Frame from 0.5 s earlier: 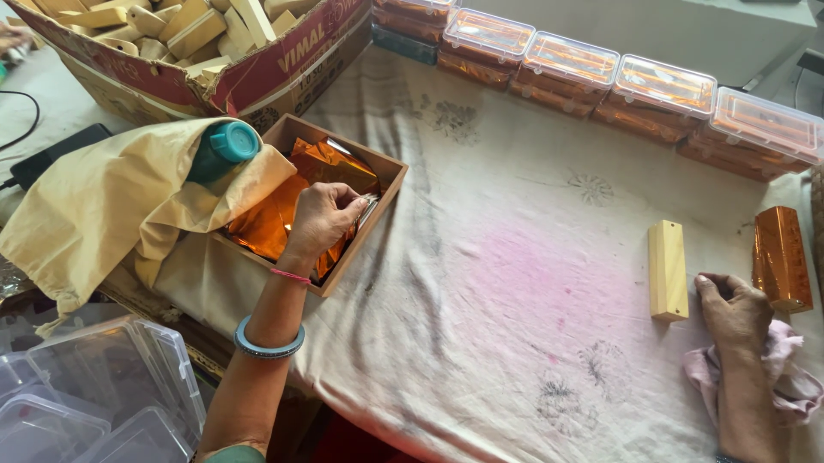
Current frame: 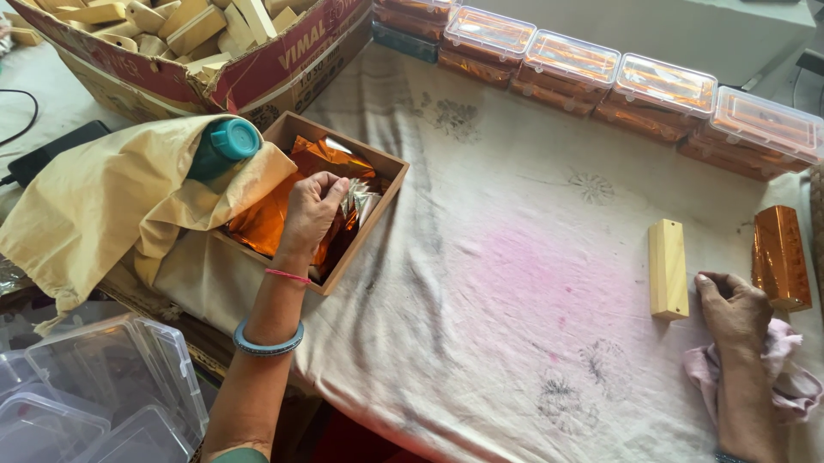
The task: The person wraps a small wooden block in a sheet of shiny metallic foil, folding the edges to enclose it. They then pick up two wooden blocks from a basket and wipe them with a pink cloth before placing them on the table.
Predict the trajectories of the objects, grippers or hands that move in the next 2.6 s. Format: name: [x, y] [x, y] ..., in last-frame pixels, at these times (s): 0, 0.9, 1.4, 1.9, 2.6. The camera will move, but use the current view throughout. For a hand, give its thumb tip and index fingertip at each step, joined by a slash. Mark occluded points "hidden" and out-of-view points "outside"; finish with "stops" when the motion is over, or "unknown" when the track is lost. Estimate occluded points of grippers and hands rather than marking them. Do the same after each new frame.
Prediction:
left hand: [349, 180]/[351, 189] [346, 178]/[348, 193] [350, 184]/[346, 184] [355, 184]/[348, 175] [333, 202]/[319, 177]
right hand: [702, 279]/[704, 278] [702, 279]/[705, 277] [705, 279]/[707, 279] [619, 236]/[619, 231] [371, 199]/[368, 197]

